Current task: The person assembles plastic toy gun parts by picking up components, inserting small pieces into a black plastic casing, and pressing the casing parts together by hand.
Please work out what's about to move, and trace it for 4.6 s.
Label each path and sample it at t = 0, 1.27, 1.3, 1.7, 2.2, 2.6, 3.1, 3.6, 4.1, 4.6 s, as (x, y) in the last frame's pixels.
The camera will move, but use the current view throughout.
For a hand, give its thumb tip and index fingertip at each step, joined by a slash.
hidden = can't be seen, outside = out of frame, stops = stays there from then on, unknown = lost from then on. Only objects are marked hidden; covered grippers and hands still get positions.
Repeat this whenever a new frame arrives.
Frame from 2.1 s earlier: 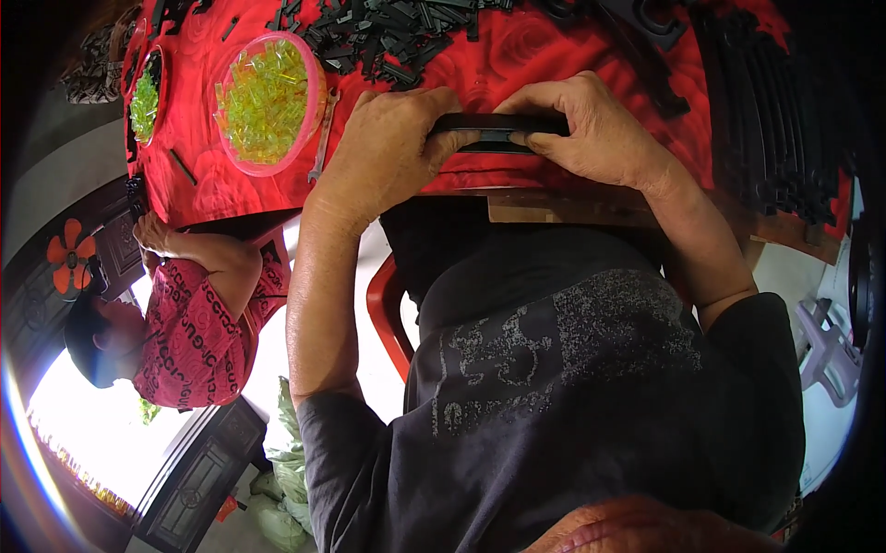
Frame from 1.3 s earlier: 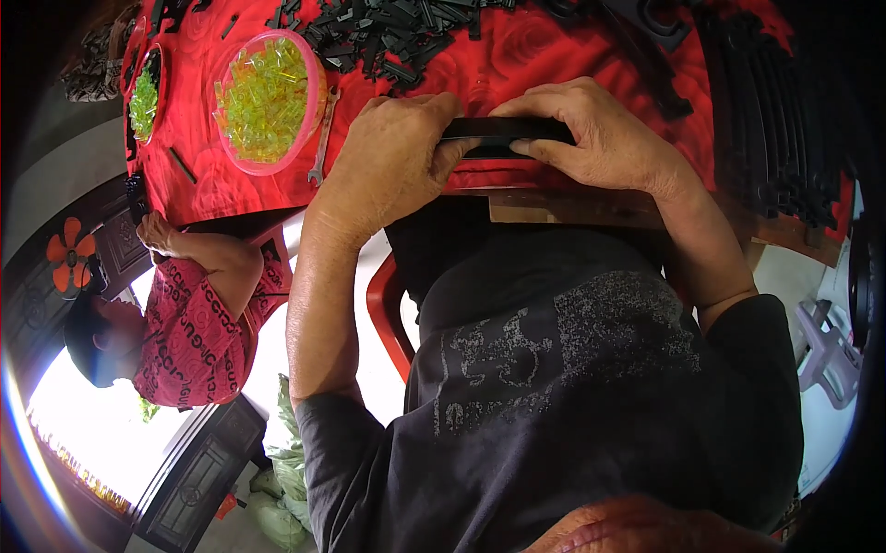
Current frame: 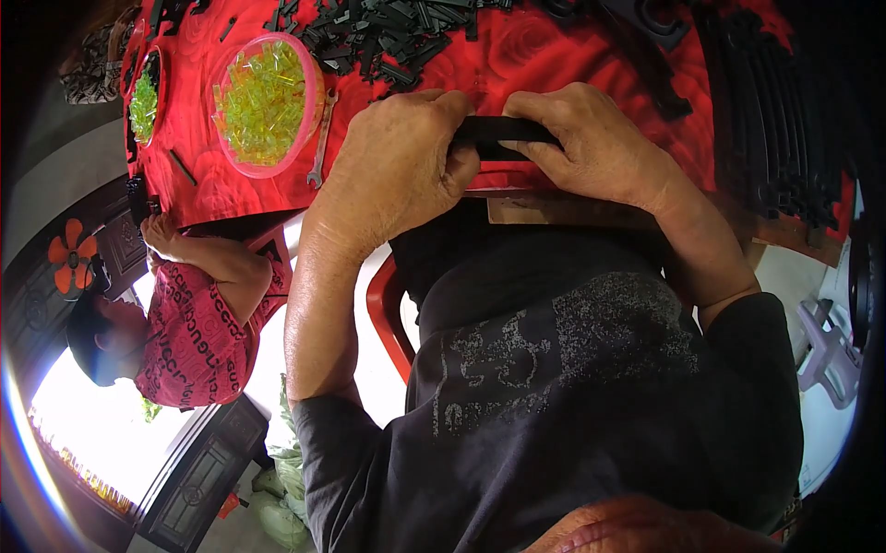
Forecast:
long black plastic toy gun casing: (496, 134) (491, 135) (491, 135) (490, 135) (489, 135) (487, 133) (503, 137) (523, 165) (536, 183) (538, 197)
left hand: (456, 147)/(448, 130) (455, 145)/(455, 120) (456, 146)/(454, 120) (457, 149)/(454, 125) (452, 148)/(458, 125) (444, 145)/(458, 124) (495, 151)/(476, 131) (498, 176)/(502, 158) (514, 191)/(519, 170) (522, 210)/(521, 186)
right hand: (516, 141)/(518, 128) (507, 139)/(519, 130) (507, 139)/(520, 130) (509, 140)/(519, 132) (511, 140)/(519, 132) (508, 141)/(516, 133) (526, 151)/(532, 142) (538, 178)/(548, 162) (551, 198)/(561, 179) (552, 209)/(557, 191)

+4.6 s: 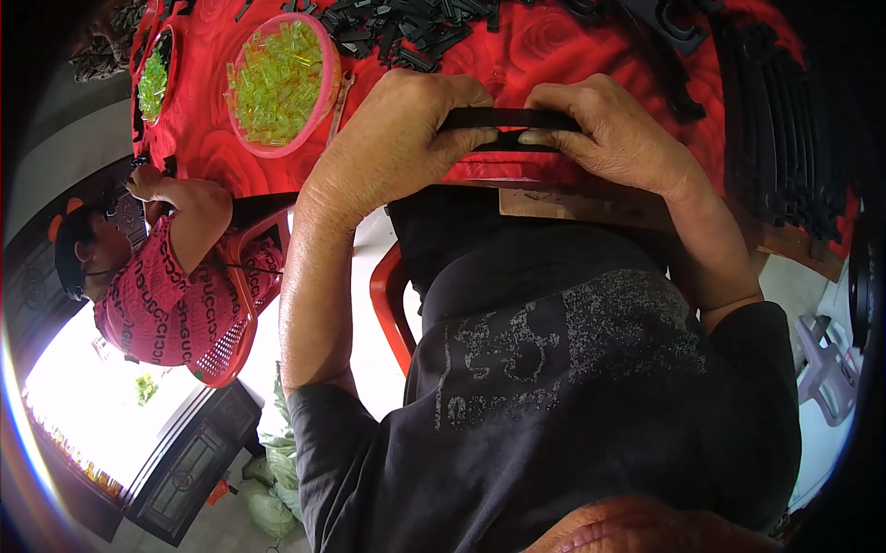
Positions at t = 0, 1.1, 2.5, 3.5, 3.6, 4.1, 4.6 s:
long black plastic toy gun casing: (504, 124) (493, 130) (501, 140) (491, 139) (493, 139) (494, 147) (457, 115)
left hand: (483, 135)/(481, 110) (477, 146)/(475, 113) (482, 150)/(478, 132) (470, 146)/(468, 129) (472, 146)/(470, 131) (463, 155)/(471, 136) (420, 131)/(427, 111)
right hand: (523, 139)/(531, 125) (507, 138)/(527, 123) (511, 148)/(526, 132) (501, 145)/(520, 130) (502, 147)/(519, 131) (506, 154)/(520, 136) (474, 121)/(488, 106)

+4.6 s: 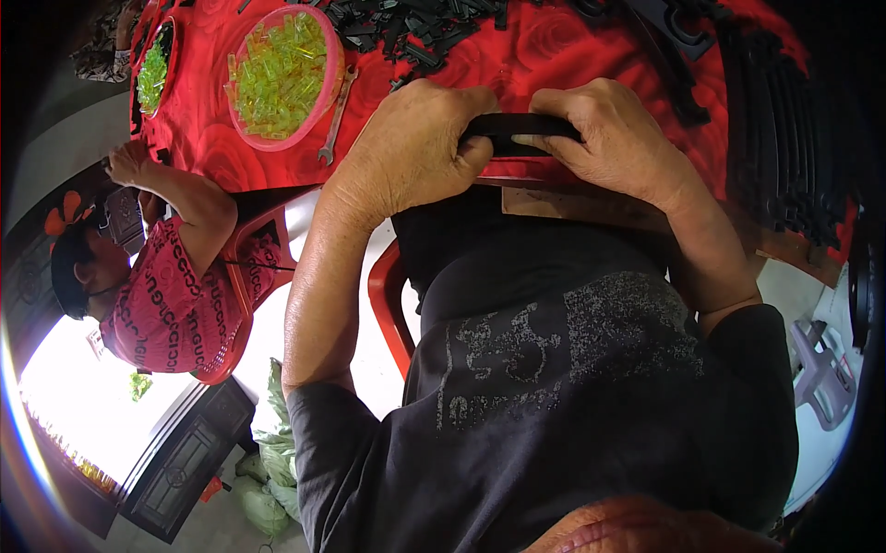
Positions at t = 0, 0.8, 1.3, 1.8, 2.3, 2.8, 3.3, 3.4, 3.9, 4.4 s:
long black plastic toy gun casing: (511, 130) (484, 105) (483, 102) (481, 102) (484, 101) (490, 96) (475, 71) (474, 62) (467, 52) (470, 48)
left hand: (476, 144)/(480, 123) (458, 112)/(457, 97) (457, 110)/(453, 97) (455, 108)/(454, 97) (456, 105)/(454, 95) (459, 108)/(453, 92) (435, 61)/(441, 24) (403, 24)/outside (430, 35)/(412, 11) (354, 33)/(357, 21)
right hand: (526, 138)/(539, 123) (503, 110)/(517, 96) (502, 107)/(514, 94) (496, 107)/(513, 95) (508, 108)/(513, 98) (519, 106)/(520, 91) (518, 90)/(517, 81) (526, 83)/(519, 74) (539, 72)/(521, 62) (528, 68)/(519, 46)

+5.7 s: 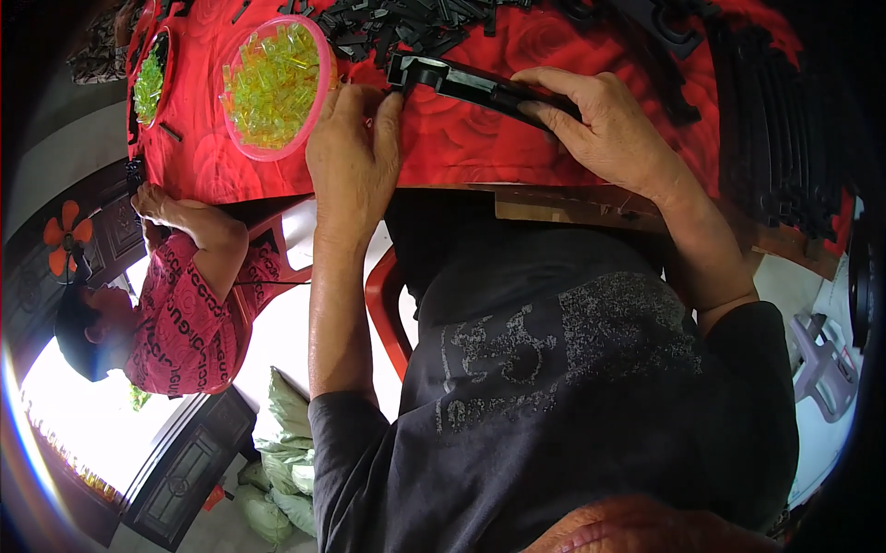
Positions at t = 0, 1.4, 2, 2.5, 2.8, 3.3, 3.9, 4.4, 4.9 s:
long black plastic toy gun casing: (482, 90) (522, 123) (528, 122) (537, 122) (538, 120) (541, 115) (549, 116) (562, 126) (554, 130)
left hand: (393, 104)/(380, 103) (514, 127)/(498, 106) (516, 127)/(500, 109) (532, 126)/(515, 108) (535, 126)/(516, 108) (536, 120)/(518, 105) (540, 118)/(528, 100) (555, 128)/(549, 109) (538, 130)/(537, 109)
right hand: (529, 109)/(511, 83) (563, 133)/(535, 104) (568, 135)/(530, 108) (572, 132)/(542, 100) (572, 126)/(547, 97) (566, 117)/(546, 96) (578, 125)/(557, 104) (588, 130)/(560, 107) (584, 137)/(560, 115)

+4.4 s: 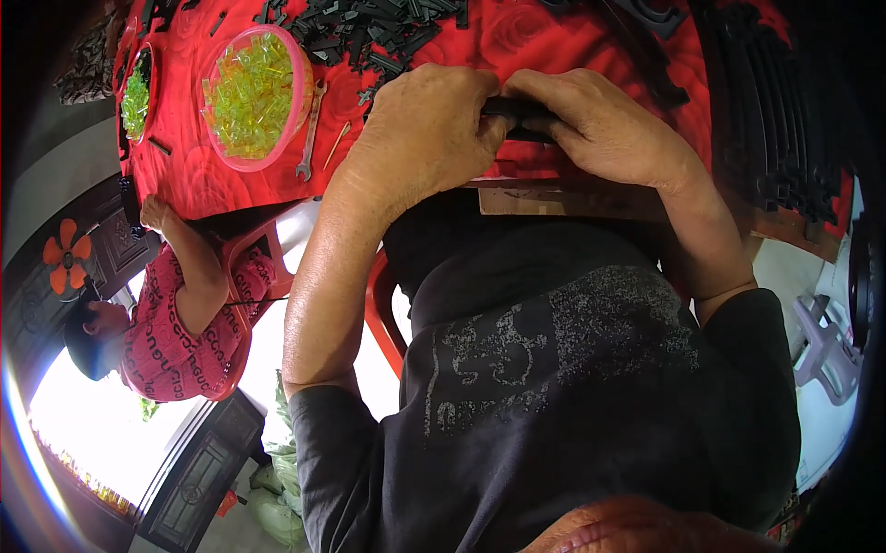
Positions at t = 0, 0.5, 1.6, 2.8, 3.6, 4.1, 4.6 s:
long black plastic toy gun casing: (507, 118) (499, 124) (461, 104) (437, 124) (448, 134) (445, 142) (442, 143)
left hand: (495, 121)/(490, 100) (478, 126)/(478, 102) (431, 111)/(406, 94) (415, 134)/(406, 121) (424, 144)/(415, 137) (429, 156)/(417, 149) (415, 163)/(411, 155)
right hand: (541, 119)/(504, 96) (538, 127)/(505, 105) (508, 103)/(501, 90) (504, 119)/(442, 127) (507, 115)/(487, 103) (491, 126)/(458, 138) (491, 141)/(449, 148)

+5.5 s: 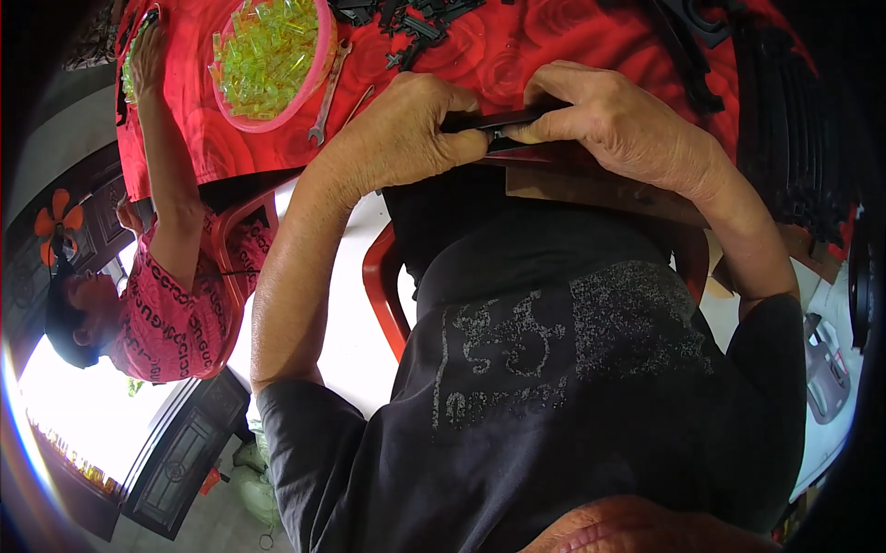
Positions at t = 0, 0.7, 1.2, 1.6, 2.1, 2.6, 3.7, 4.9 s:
long black plastic toy gun casing: (498, 129) (557, 215) (541, 129) (549, 69) (531, 69) (487, 65) (452, 69) (477, 68)
left hand: (475, 138)/(460, 136) (528, 219)/(512, 209) (501, 135)/(482, 138) (501, 82)/(482, 83) (488, 78)/(472, 80) (448, 72)/(435, 52) (367, 63)/(353, 64) (412, 88)/(396, 82)
right hand: (547, 129)/(520, 129) (605, 204)/(601, 193) (594, 120)/(580, 102) (601, 59)/(598, 47) (586, 53)/(549, 43) (540, 54)/(486, 55) (530, 62)/(479, 52) (552, 60)/(537, 53)

